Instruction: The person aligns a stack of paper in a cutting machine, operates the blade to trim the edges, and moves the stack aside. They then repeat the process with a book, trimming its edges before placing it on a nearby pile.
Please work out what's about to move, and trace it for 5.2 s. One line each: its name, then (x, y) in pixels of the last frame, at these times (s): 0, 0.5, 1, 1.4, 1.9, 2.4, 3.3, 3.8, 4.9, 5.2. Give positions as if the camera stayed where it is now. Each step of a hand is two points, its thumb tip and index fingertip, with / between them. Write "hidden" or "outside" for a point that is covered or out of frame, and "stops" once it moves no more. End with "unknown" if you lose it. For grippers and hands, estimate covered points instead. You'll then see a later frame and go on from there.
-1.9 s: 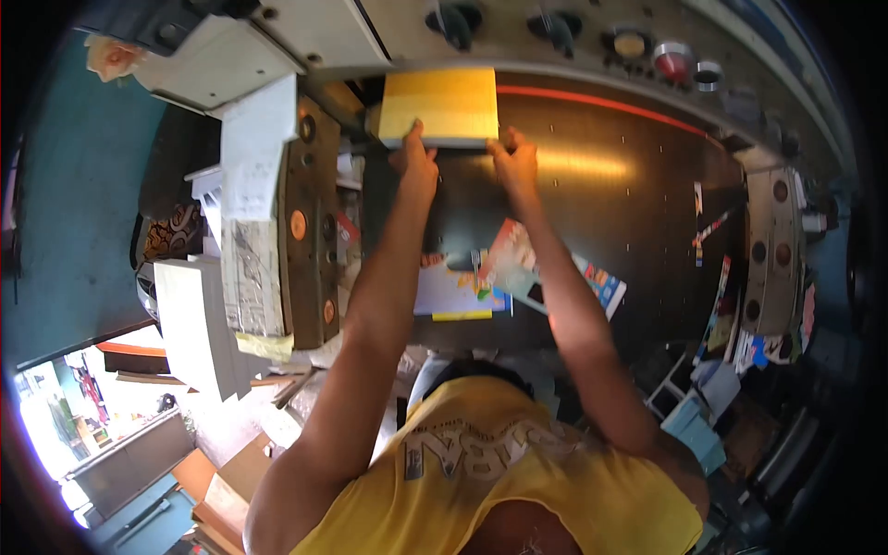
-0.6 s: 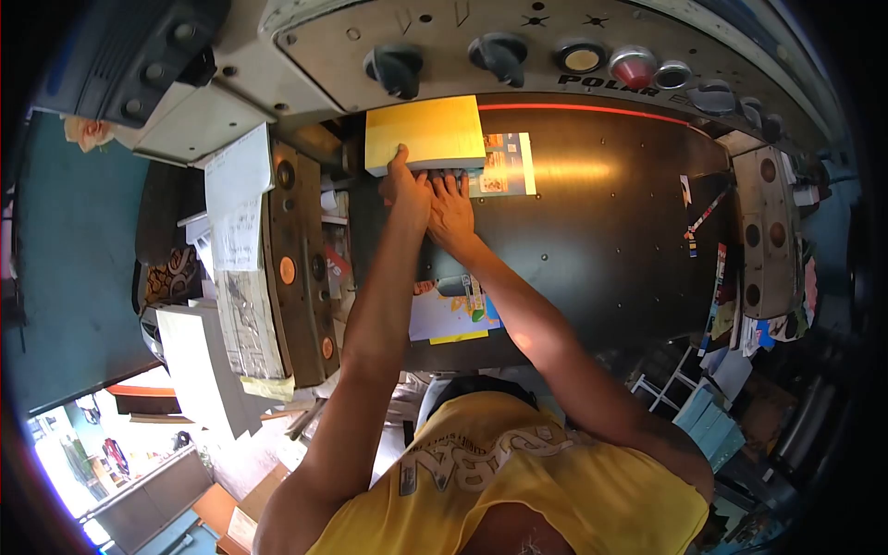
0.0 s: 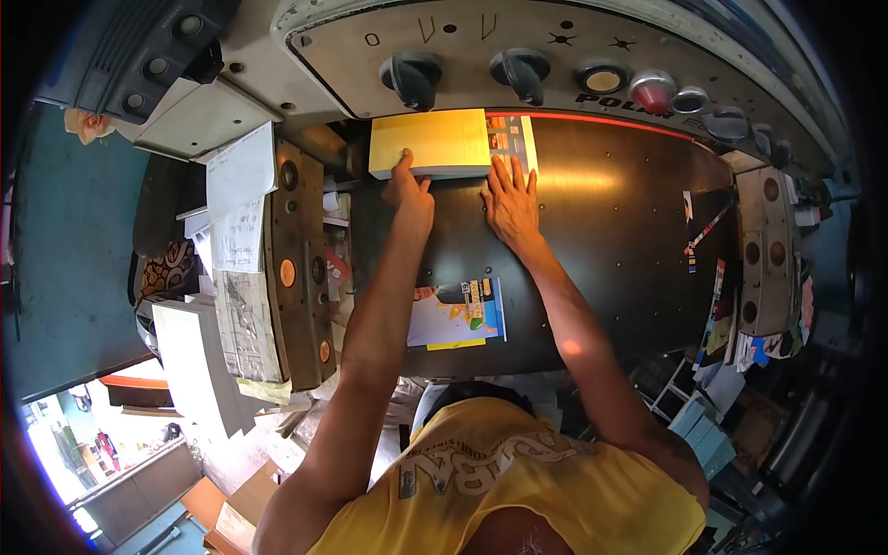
left hand: (406, 149)/(403, 159) (407, 150)/(405, 161) (408, 149)/(402, 163) (409, 146)/(414, 158) (426, 141)/(417, 153) (447, 187)/(433, 190) (460, 171)/(431, 181) stops
right hand: (487, 192)/(492, 162) (485, 185)/(491, 155) (499, 188)/(501, 155) (504, 189)/(505, 161) (517, 201)/(522, 172) (529, 262)/(544, 238) (514, 262)/(531, 239) (556, 319)/(570, 308) (629, 338)/(616, 328) (630, 339)/(615, 328)

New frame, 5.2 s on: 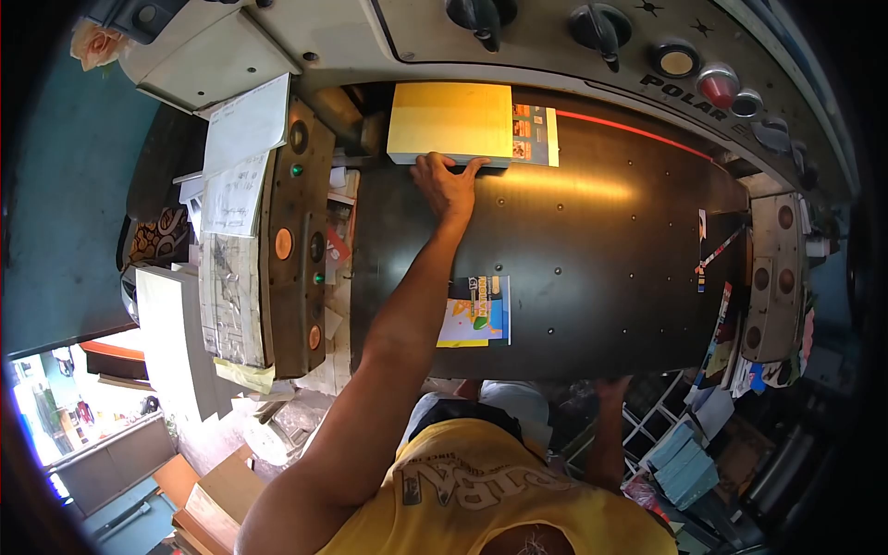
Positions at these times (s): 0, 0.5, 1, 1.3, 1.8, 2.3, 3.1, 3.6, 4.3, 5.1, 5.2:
yellow paper stack: (451, 122) (450, 124) (451, 124) (450, 125) (454, 131) (454, 131) (454, 131) (454, 131) (454, 131) (441, 138) (446, 150)
left hand: (485, 160)/(449, 165) (484, 161)/(450, 165) (485, 162)/(449, 165) (483, 162)/(450, 165) (439, 396)/(455, 362) (429, 390)/(437, 348) (424, 386)/(437, 346) (423, 388)/(436, 348) (426, 372)/(421, 330) (442, 183)/(450, 191) (448, 195)/(465, 196)
right hand: (633, 355)/(618, 342) (631, 362)/(620, 353) (611, 353)/(623, 346) (606, 356)/(628, 346) (663, 400)/(693, 377) (674, 381)/(691, 350) (675, 379)/(691, 349) (677, 379)/(691, 351) (585, 257)/(594, 236) (482, 134)/(484, 135) (483, 154)/(483, 156)

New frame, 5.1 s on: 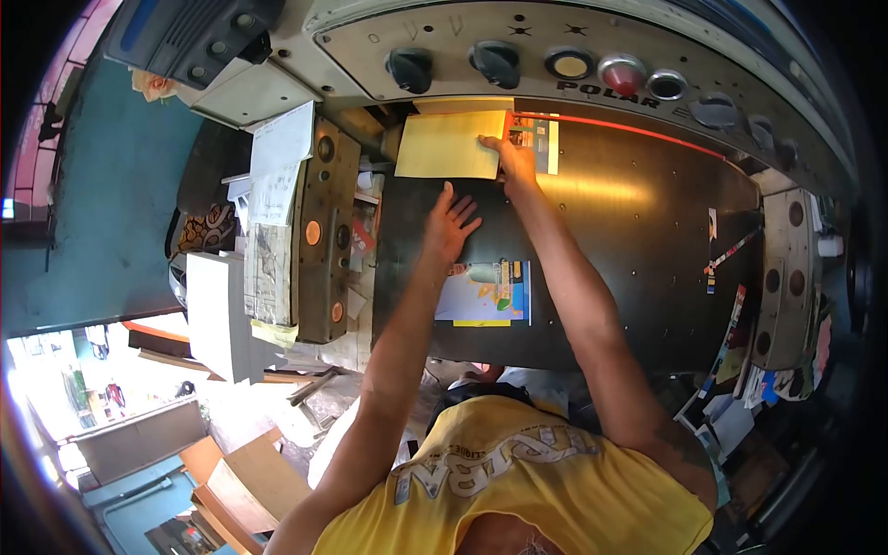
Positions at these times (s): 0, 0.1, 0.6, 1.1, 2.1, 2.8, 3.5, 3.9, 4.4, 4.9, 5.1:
yellow paper stack: (450, 146) (452, 156) (464, 263) (436, 287) (610, 240) (618, 229) (633, 219) stops
yellow paper stack: (462, 105) (462, 105) (462, 105) (462, 105) (462, 105) (462, 105) (467, 105) (473, 109) (480, 182) stops
red and teal printed flyer: (529, 144) (535, 155) (574, 239) (638, 318) (625, 319) stops
thin paper offcut strip: hidden hidden hidden hidden (545, 114) (545, 114) (545, 114) (545, 114) (505, 111) (496, 121) (534, 138)
left hand: (446, 185)/(460, 192) (451, 195)/(471, 196) (453, 306)/(456, 297) (423, 310)/(421, 304) (575, 264)/(563, 217) (594, 220)/(576, 204) (429, 103)/(408, 106) (438, 99)/(423, 102) (516, 239)/(504, 237) (463, 188)/(449, 152) (457, 164)/(448, 134)
right hand: (484, 141)/(488, 142) (483, 159)/(485, 161) (553, 282)/(566, 252) (611, 341)/(634, 323) (631, 262)/(646, 225) (646, 232)/(647, 216) (595, 174)/(614, 151) (504, 93)/(517, 94) (515, 132)/(514, 115) (519, 143)/(502, 127) (532, 164)/(535, 160)

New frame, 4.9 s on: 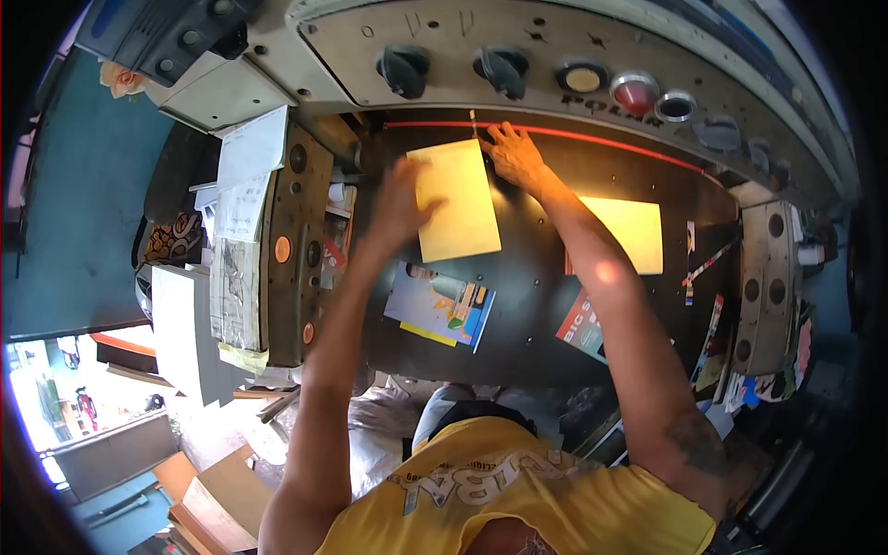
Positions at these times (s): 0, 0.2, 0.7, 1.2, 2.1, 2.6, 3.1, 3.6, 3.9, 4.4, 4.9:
yellow paper stack: (455, 200) (456, 200) (454, 202) (453, 208) (452, 123) (440, 118) (457, 118) (475, 118) hidden hidden hidden
blue flyer bunch with yellow sheet: (438, 305) (438, 305) (438, 305) (438, 305) (438, 305) (438, 305) (438, 305) (440, 299) (482, 201) (478, 157) (470, 152)
thin paper offcut strip: (476, 133) (514, 152) (526, 302) (527, 339) stops
left hand: (441, 203)/(427, 165) (434, 177)/(425, 145) (432, 182)/(420, 159) (426, 193)/(407, 174) (439, 139)/(402, 138) (407, 105)/(385, 100) (449, 118)/(427, 111) (451, 109)/(420, 111) (443, 90)/(458, 98) (440, 99)/(455, 101) (443, 104)/(454, 106)
right hand: (499, 156)/(482, 140) (511, 178)/(514, 174) (518, 325)/(526, 316) (512, 341)/(528, 314) (474, 138)/(486, 117) (472, 126)/(487, 123) (491, 123)/(514, 107) (420, 325)/(427, 288) (473, 228)/(470, 196) (462, 174)/(472, 144) (447, 168)/(453, 135)

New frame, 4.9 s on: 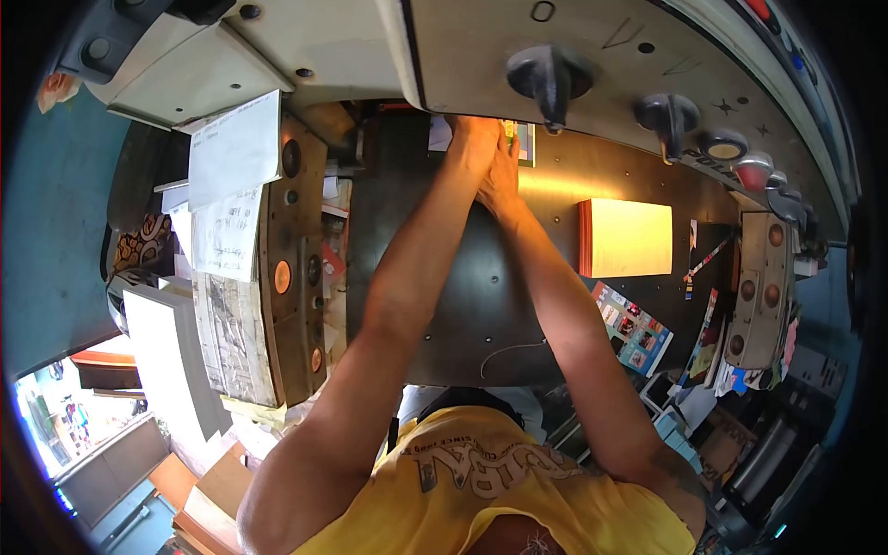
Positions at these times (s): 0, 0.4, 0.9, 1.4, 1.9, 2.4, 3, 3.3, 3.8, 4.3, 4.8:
left hand: (453, 85)/(465, 88) (455, 90)/(465, 93) (458, 87)/(463, 90) (505, 123)/(492, 114) (509, 100)/(481, 105) (511, 100)/(484, 106) (515, 103)/(490, 107) stops
right hand: (459, 160)/(467, 122) (454, 164)/(468, 125) (457, 163)/(465, 126) (490, 285)/(498, 258) (611, 357)/(623, 345) (618, 370)/(622, 368) (621, 355)/(603, 337) (622, 357)/(604, 338) (621, 361)/(603, 340) (593, 360)/(610, 354) (598, 382)/(615, 372)

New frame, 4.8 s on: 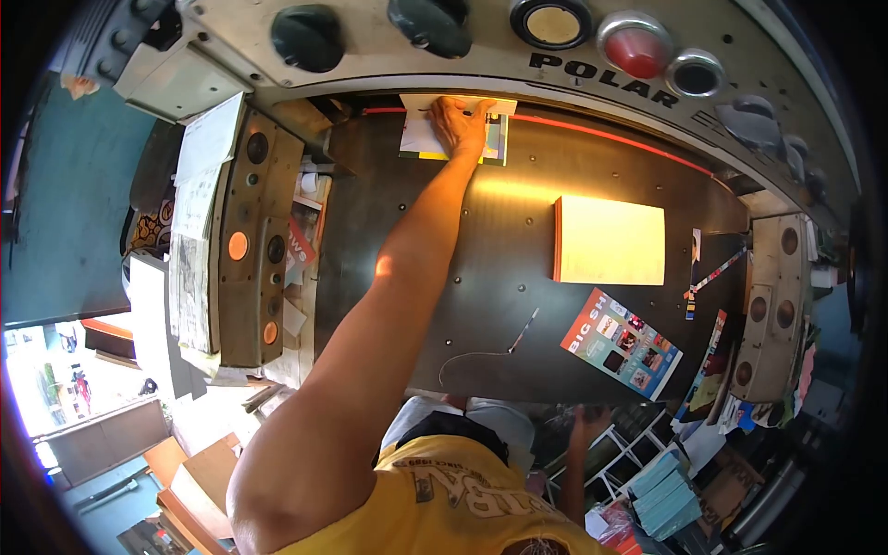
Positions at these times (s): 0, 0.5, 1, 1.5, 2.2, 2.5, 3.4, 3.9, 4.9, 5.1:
left hand: (491, 103)/(459, 105) (452, 341)/(461, 296) (382, 394)/(399, 369) (380, 394)/(399, 369) (379, 393)/(397, 369) (380, 397)/(398, 370) (489, 106)/(470, 110) (483, 102)/(468, 111) (485, 103)/(469, 110) (491, 129)/(477, 116)
right hand: (581, 407)/(603, 398) (643, 415)/(665, 393) (652, 415)/(668, 392) (651, 410)/(668, 388) (652, 410)/(667, 389) (650, 413)/(669, 394) (609, 382)/(597, 361) (612, 381)/(591, 355) (594, 416)/(606, 409) (629, 420)/(656, 408)

